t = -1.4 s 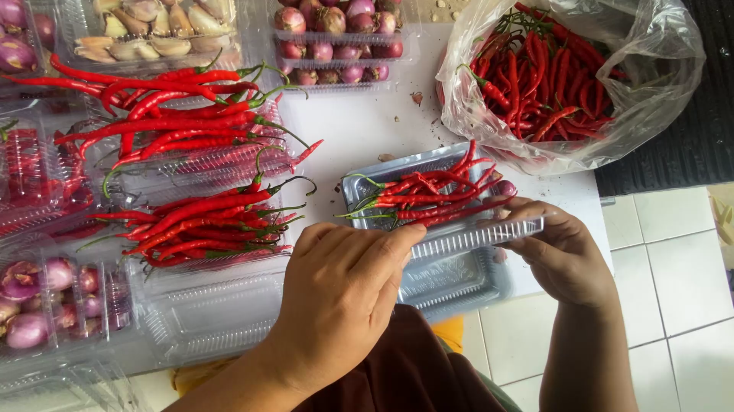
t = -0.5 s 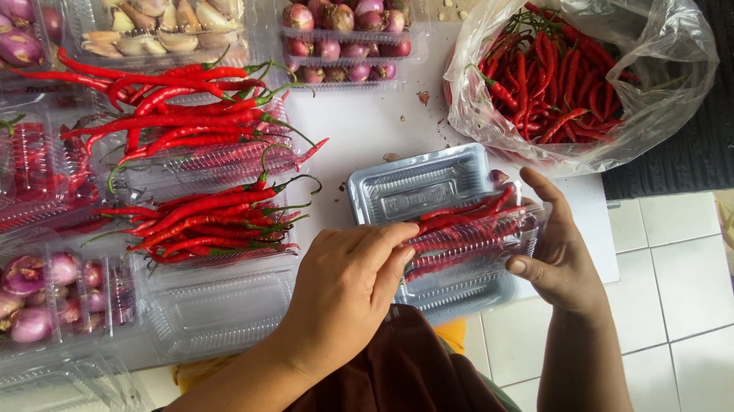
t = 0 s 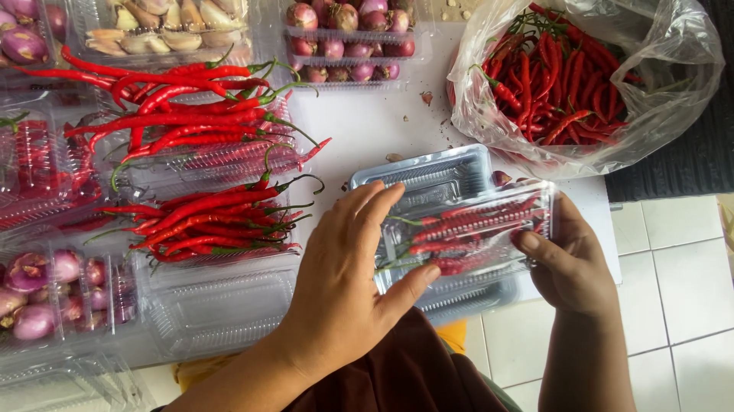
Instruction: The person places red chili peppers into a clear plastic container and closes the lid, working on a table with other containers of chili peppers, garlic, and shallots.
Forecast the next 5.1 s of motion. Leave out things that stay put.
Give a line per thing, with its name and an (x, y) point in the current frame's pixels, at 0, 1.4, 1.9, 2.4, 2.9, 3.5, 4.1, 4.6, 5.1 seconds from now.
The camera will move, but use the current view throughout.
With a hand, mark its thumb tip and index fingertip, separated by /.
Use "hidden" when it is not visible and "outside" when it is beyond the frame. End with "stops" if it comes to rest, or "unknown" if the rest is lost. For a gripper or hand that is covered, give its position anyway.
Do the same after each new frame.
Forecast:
clear plastic clamshell container of red chilies: (468, 236) (387, 287) (305, 307) (270, 317) (227, 307) (192, 308) (208, 310) (129, 257) (200, 222)
left hand: (432, 270)/(396, 191) (298, 400)/(263, 249) outside/(208, 280) outside/(170, 292) (82, 410)/(115, 278) outside/(1, 285) (38, 393)/(44, 274) outside outside
right hand: (526, 244)/(518, 197) (479, 284)/(468, 206) (451, 316)/(401, 212) (402, 314)/(374, 226) (357, 285)/(331, 218) (308, 256)/(299, 181) (299, 299)/(302, 190) (333, 209)/(305, 153) (321, 124)/(283, 51)

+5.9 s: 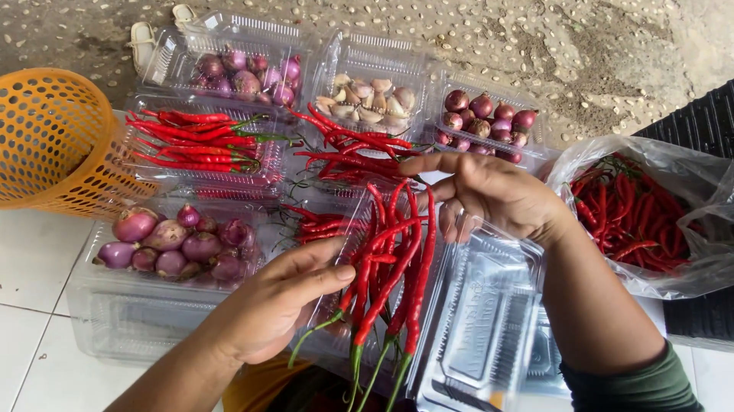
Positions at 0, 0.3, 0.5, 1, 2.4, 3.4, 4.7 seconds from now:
clear plastic clamshell container of red chilies: (419, 286) (413, 262) (407, 188) (381, 162) (378, 129) (390, 132) (417, 159)
left hand: (334, 279)/(347, 247) (336, 289)/(361, 246) (340, 257)/(347, 188) (354, 250)/(331, 206) (303, 104)/(321, 94) (308, 98)/(321, 89) (341, 147)/(352, 126)
right hand: (463, 159)/(406, 166) (584, 117)/(466, 123) (629, 185)/(465, 170) (472, 247)/(448, 179) (454, 132)/(441, 106) (495, 103)/(464, 91) (487, 158)/(480, 119)

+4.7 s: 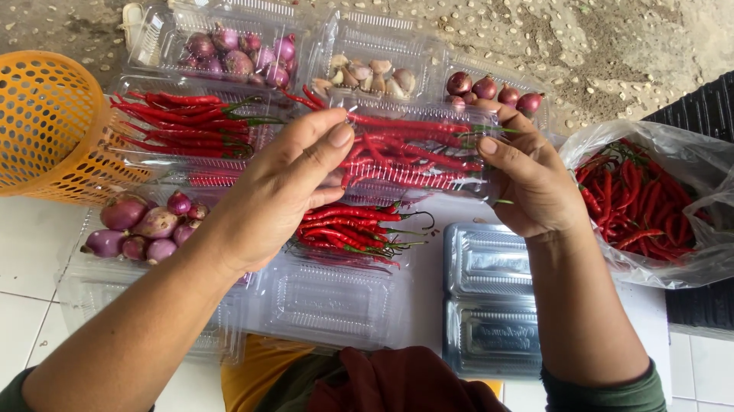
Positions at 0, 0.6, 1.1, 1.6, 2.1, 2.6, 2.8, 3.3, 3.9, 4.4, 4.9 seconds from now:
clear plastic clamshell container of red chilies: (415, 149) (442, 210) (450, 214) (454, 218) (451, 217) (423, 220) (415, 227) (384, 231) (246, 219) (152, 131) (157, 102)
left hand: (335, 136)/(347, 115) (341, 315)/(341, 294) (338, 344)/(337, 342) (330, 336)/(335, 331) (335, 335)/(337, 328) (334, 334)/(338, 327) (338, 334)/(337, 329) (294, 332)/(251, 252) (137, 268)/(117, 176) (12, 139)/(38, 83) (42, 102)/(68, 64)
right hand: (488, 148)/(481, 107) (516, 227)/(502, 170) (523, 237)/(510, 182) (525, 241)/(514, 188) (521, 242)/(510, 189) (491, 242)/(484, 183) (485, 243)/(475, 183) (469, 239)/(455, 172) (353, 216)/(350, 142) (240, 113)/(262, 61) (256, 77)/(267, 46)

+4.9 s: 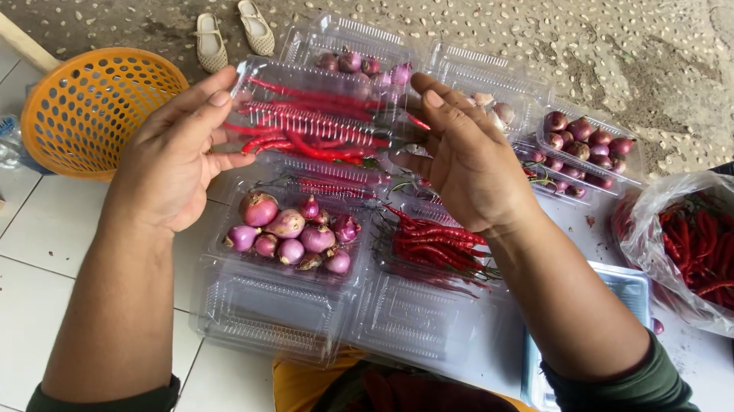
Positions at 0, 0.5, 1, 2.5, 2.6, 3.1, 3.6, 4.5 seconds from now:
clear plastic clamshell container of red chilies: (315, 114) (322, 115) (333, 101) (332, 97) (333, 103) stops
left hand: (220, 105)/(233, 75) (228, 106)/(239, 73) (238, 85)/(246, 46) (185, 38)/(245, 38) (198, 48)/(249, 48) (198, 56)/(241, 54) (200, 56)/(241, 53) (216, 72)/(242, 63)
right hand: (436, 103)/(411, 77) (439, 100)/(410, 76) (469, 79)/(433, 55) (469, 81)/(450, 49) (457, 91)/(439, 61) (454, 97)/(438, 65) (454, 100)/(443, 67) (443, 108)/(438, 71)

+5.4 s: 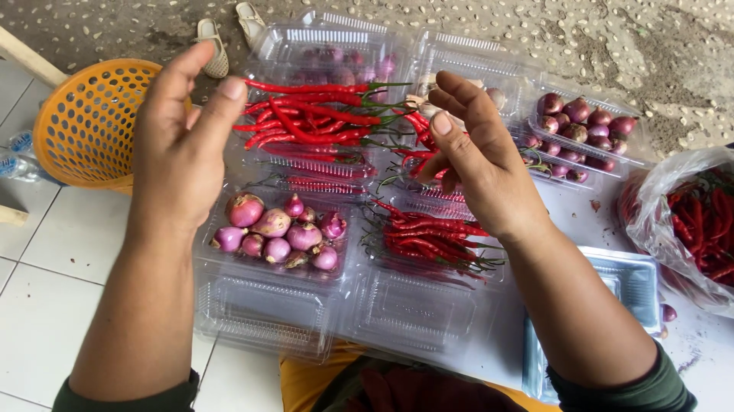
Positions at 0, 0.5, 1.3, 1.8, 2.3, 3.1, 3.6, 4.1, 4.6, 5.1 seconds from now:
red chili pepper with curved green stem: hidden hidden hidden hidden hidden (701, 264) (670, 263) (684, 268) (641, 267) (656, 271)
orange-red chili pepper: hidden hidden hidden hidden (686, 219) (630, 255) (611, 273) (617, 278) (625, 283) (625, 283)
left hand: (234, 92)/(210, 49) (472, 259)/(459, 258) (533, 338)/(541, 308) (579, 313)/(579, 302) (595, 316)/(597, 294) (621, 281)/(619, 269) (592, 281)/(594, 257) (597, 307)/(599, 272) (563, 295)/(567, 271) (541, 295)/(550, 274)
right hand: (445, 120)/(445, 76) (568, 222)/(541, 201) (611, 303)/(607, 289) (654, 232)/(662, 223) (680, 228)/(684, 222) (631, 305)/(651, 275) (626, 295)/(618, 276) (622, 294)/(627, 277) (598, 292)/(593, 268) (704, 220)/(695, 204)

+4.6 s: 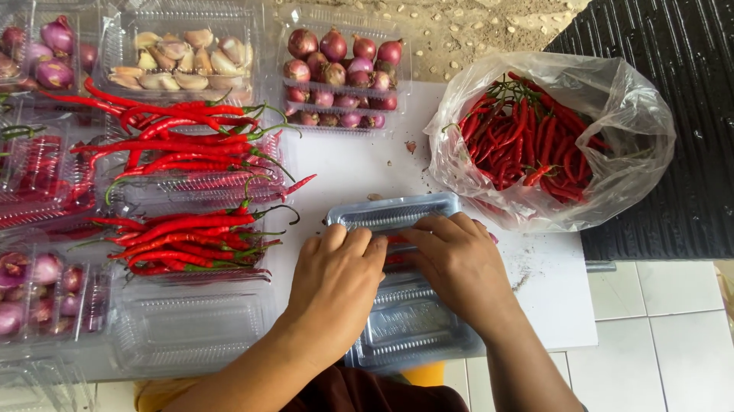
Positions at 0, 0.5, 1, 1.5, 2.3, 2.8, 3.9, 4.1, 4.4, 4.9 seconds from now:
red chili pepper with curved green stem: (397, 240) (413, 242) stops
long red chili pepper: hidden hidden (551, 113) (412, 234) stops
thin red chili pepper: hidden hidden hidden hidden hidden hidden (497, 171) (433, 221) (405, 229) (411, 229)
left hand: (375, 270)/(377, 242) (364, 270)/(373, 244) (368, 267)/(365, 273) (380, 260)/(381, 260) (373, 255)/(375, 240) (372, 259)/(378, 238) (370, 261)/(375, 238) (363, 258)/(367, 242) (367, 267)/(358, 199) (392, 273)/(373, 260)
right hand: (413, 258)/(404, 232) (523, 154)/(513, 136) (579, 146)/(584, 129) (455, 240)/(451, 227) (423, 245)/(418, 237) (524, 151)/(527, 145) (510, 152)/(540, 138) (429, 221)/(439, 205) (431, 228)/(419, 217) (429, 236)/(431, 223)

